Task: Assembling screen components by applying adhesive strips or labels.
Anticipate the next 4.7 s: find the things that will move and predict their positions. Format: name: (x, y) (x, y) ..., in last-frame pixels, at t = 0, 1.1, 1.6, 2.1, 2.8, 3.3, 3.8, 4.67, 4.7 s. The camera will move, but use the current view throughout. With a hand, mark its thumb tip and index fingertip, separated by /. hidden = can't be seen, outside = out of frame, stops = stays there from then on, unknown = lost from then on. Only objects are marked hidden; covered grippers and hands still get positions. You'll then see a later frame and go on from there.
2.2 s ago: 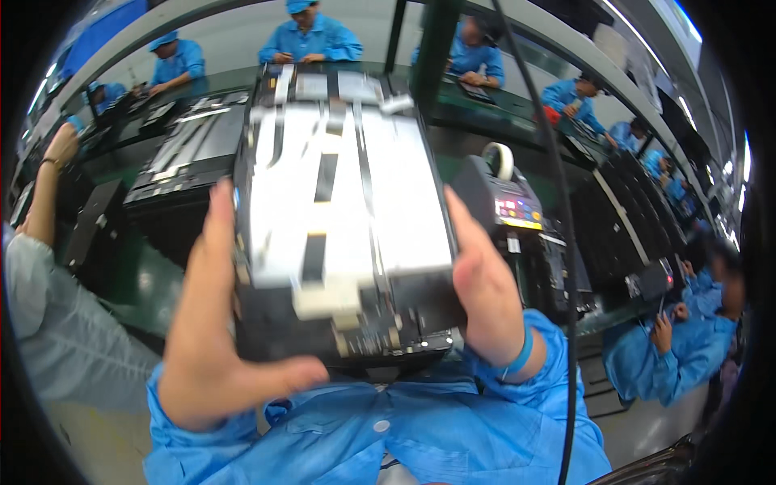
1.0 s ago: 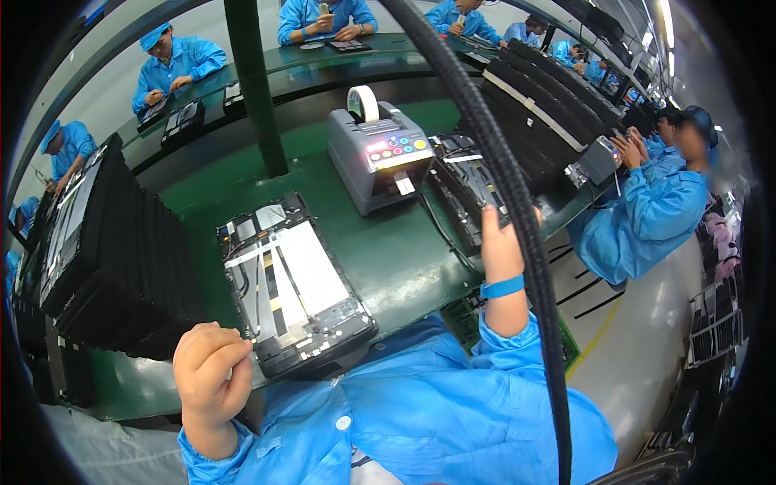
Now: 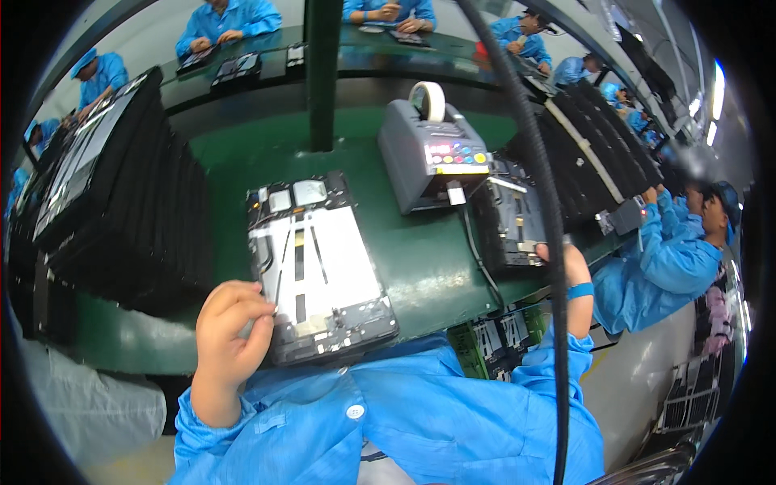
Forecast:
black and silver screen panel: (515, 212) (550, 218) (314, 232) (314, 241) (296, 245) (305, 241) (311, 251) (316, 256) (316, 256)
white tape strip: hidden hidden hidden hidden hidden hidden hidden (423, 206) (402, 224)
white tape strip: hidden hidden hidden hidden hidden hidden hidden (431, 201) (410, 217)
left hand: (265, 318)/(267, 310) (242, 334)/(239, 329) (254, 340)/(236, 245) (254, 309)/(244, 244) (217, 183)/(245, 165) (220, 266)/(254, 253) (223, 282)/(262, 267) (252, 324)/(242, 284) (266, 327)/(256, 288)
right hand: (536, 248)/(545, 255) (577, 266)/(573, 252) (379, 269)/(374, 243) (353, 277)/(370, 272) (334, 157)/(338, 157) (384, 238)/(363, 220) (394, 253)/(367, 229) (427, 218)/(421, 230) (406, 241)/(406, 246)

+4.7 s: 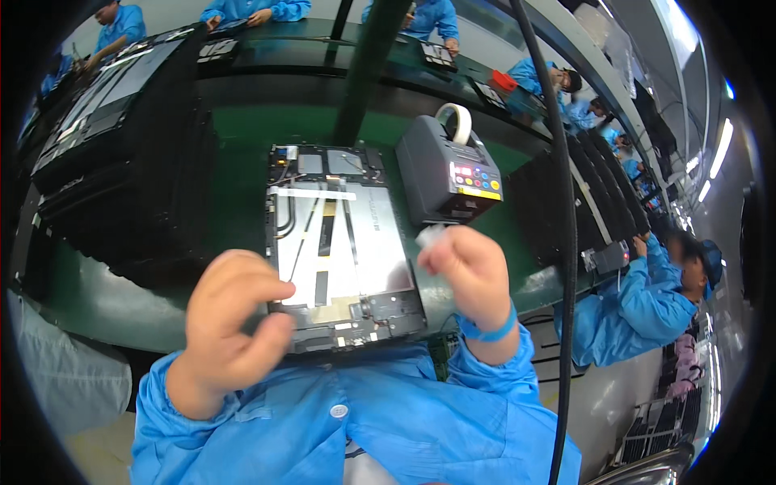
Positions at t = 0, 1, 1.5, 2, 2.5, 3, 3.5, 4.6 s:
white tape strip: (427, 238) (285, 129) (252, 145) (267, 148) (271, 156) (276, 164) (281, 175) (304, 177)
white tape strip: (435, 233) (307, 129) (251, 131) (269, 128) (247, 169) (251, 181) (285, 162) (319, 149)
left hand: (286, 322)/(283, 280) (254, 194)/(267, 180) (249, 204)/(264, 190) (244, 203)/(261, 181) (245, 206)/(265, 181) (249, 199)/(261, 185) (291, 205)/(282, 183) (294, 188)/(291, 192)
right hand: (430, 254)/(426, 259) (313, 182)/(303, 142) (282, 174)/(272, 150) (286, 182)/(282, 155) (264, 175)/(263, 170) (265, 198)/(269, 195) (290, 183)/(292, 186) (319, 181)/(322, 171)

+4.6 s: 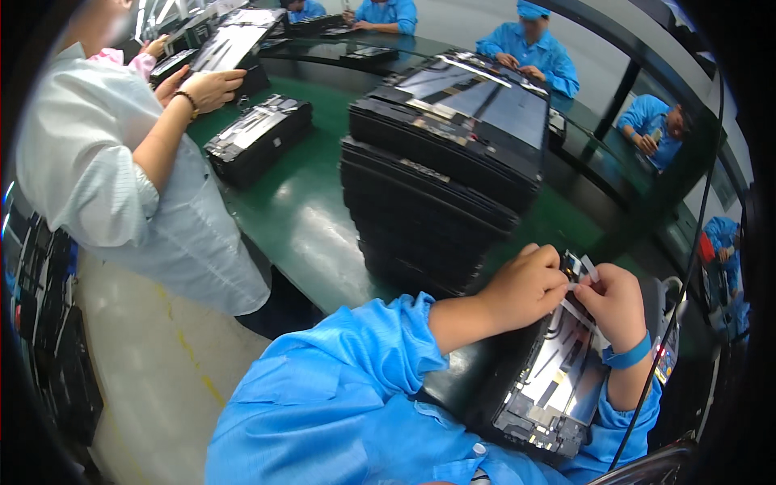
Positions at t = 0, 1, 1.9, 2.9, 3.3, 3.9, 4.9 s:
white tape strip: (572, 286) (566, 279) (573, 268) hidden hidden hidden hidden
white tape strip: (589, 268) (567, 252) (569, 280) (647, 285) (611, 291) (597, 311) (603, 301)
left hand: (561, 290)/(555, 290) (556, 289)/(555, 284) (555, 292)/(558, 276) (596, 331)/(612, 321) (585, 322)/(598, 308) (599, 306)/(594, 301) (597, 307)/(600, 293)
right hand: (575, 293)/(581, 286) (570, 268)/(570, 277) (577, 316)/(571, 285) (634, 320)/(640, 302) (618, 336)/(621, 307) (604, 309)/(605, 316) (606, 306)/(609, 305)

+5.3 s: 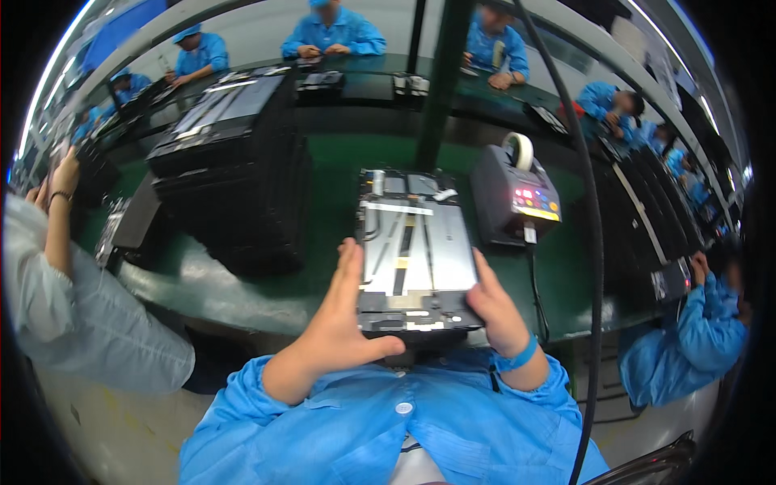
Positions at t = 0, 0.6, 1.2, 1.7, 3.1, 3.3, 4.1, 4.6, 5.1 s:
black and silver screen panel: (415, 249) (221, 75) (225, 93) (215, 99) (155, 121) (152, 117) (143, 117) stops
tall stack of black screen panels: (242, 188) (242, 188) (242, 188) (242, 188) (185, 192) (180, 186) (180, 176) stops
black and silver screen panel: hidden (373, 274) (373, 274) (373, 274) (373, 274) (373, 274) (373, 274) (416, 257) (406, 273)
left hand: (398, 349)/(356, 243) (168, 120)/(173, 65) (165, 134)/(174, 141) (160, 144)/(169, 147) (147, 249)/(162, 236) (150, 243)/(162, 234) (306, 268)/(310, 235) (337, 253)/(359, 239) (336, 269)/(358, 245)
right hand: (473, 286)/(472, 250) (265, 62)/(294, 80) (287, 91)/(271, 110) (280, 93)/(266, 102) (222, 211)/(236, 222) (217, 211)/(236, 219) (505, 274)/(497, 237) (472, 280)/(460, 253) (532, 246)/(518, 251)

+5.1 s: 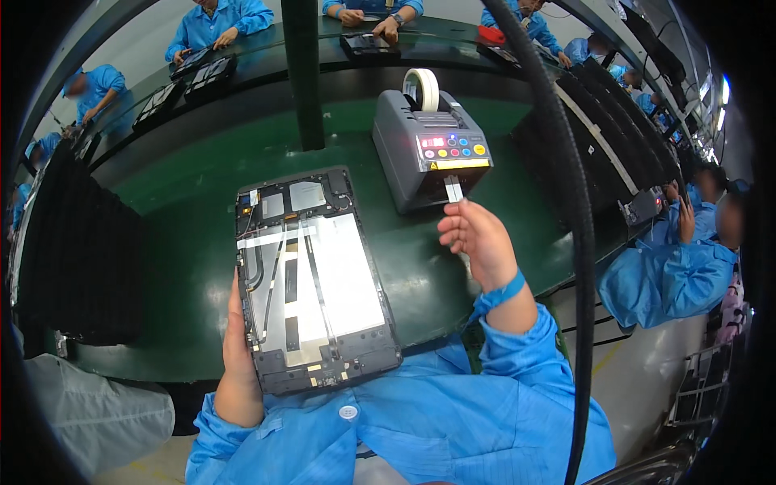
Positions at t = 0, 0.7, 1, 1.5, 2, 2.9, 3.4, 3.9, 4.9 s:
white tape strip: (450, 190) (328, 350) (253, 358) (239, 206) (202, 197) (232, 214) (249, 222) (260, 215) (242, 211)
white tape strip: (458, 190) (334, 345) (265, 340) (246, 197) (209, 183) (230, 168) (248, 187) (258, 184) (294, 289)
left hand: (227, 310)/(250, 266) (291, 375)/(256, 325) (299, 360)/(286, 354) (234, 251)/(228, 237) (248, 256)/(245, 242) (254, 253)/(254, 229) (254, 254)/(254, 233) (255, 255)/(257, 230) (315, 321)/(308, 295)
right hand: (461, 201)/(445, 211) (364, 341)/(366, 334) (308, 360)/(308, 340) (284, 244)/(282, 222) (255, 208)/(232, 191) (267, 208)/(262, 191) (269, 206)/(281, 207) (282, 204)/(292, 190) (346, 312)/(347, 304)

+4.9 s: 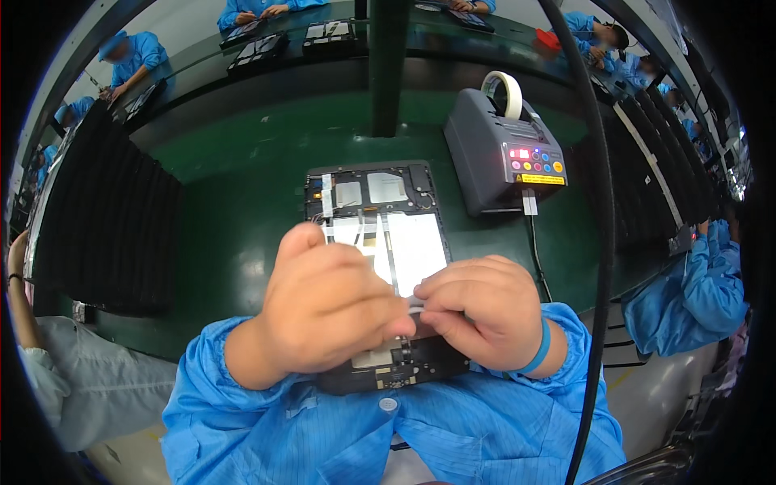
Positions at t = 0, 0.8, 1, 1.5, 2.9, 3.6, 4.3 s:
black and silver screen panel: (382, 255) (382, 255) (382, 255) (382, 255) (367, 278) (242, 235) (251, 236)
white tape strip: (327, 200) hidden hidden hidden (302, 202) (213, 182) (222, 187)
white tape strip: (415, 304) (415, 135) (416, 137) (412, 208) (403, 184) (271, 177) (277, 181)
white tape strip: hidden hidden hidden hidden (538, 213) (528, 200) (527, 205)
left hand: (397, 326)/(398, 301) (390, 235)/(409, 204) (388, 234)/(407, 203) (390, 221)/(404, 200) (281, 292)/(283, 238) (208, 242)/(202, 206) (288, 240)/(297, 208)
right hand: (428, 318)/(432, 311) (421, 193)/(428, 147) (417, 196)/(424, 151) (422, 194)/(429, 194) (430, 302)/(432, 235) (528, 197)/(519, 208) (532, 199)/(517, 216)

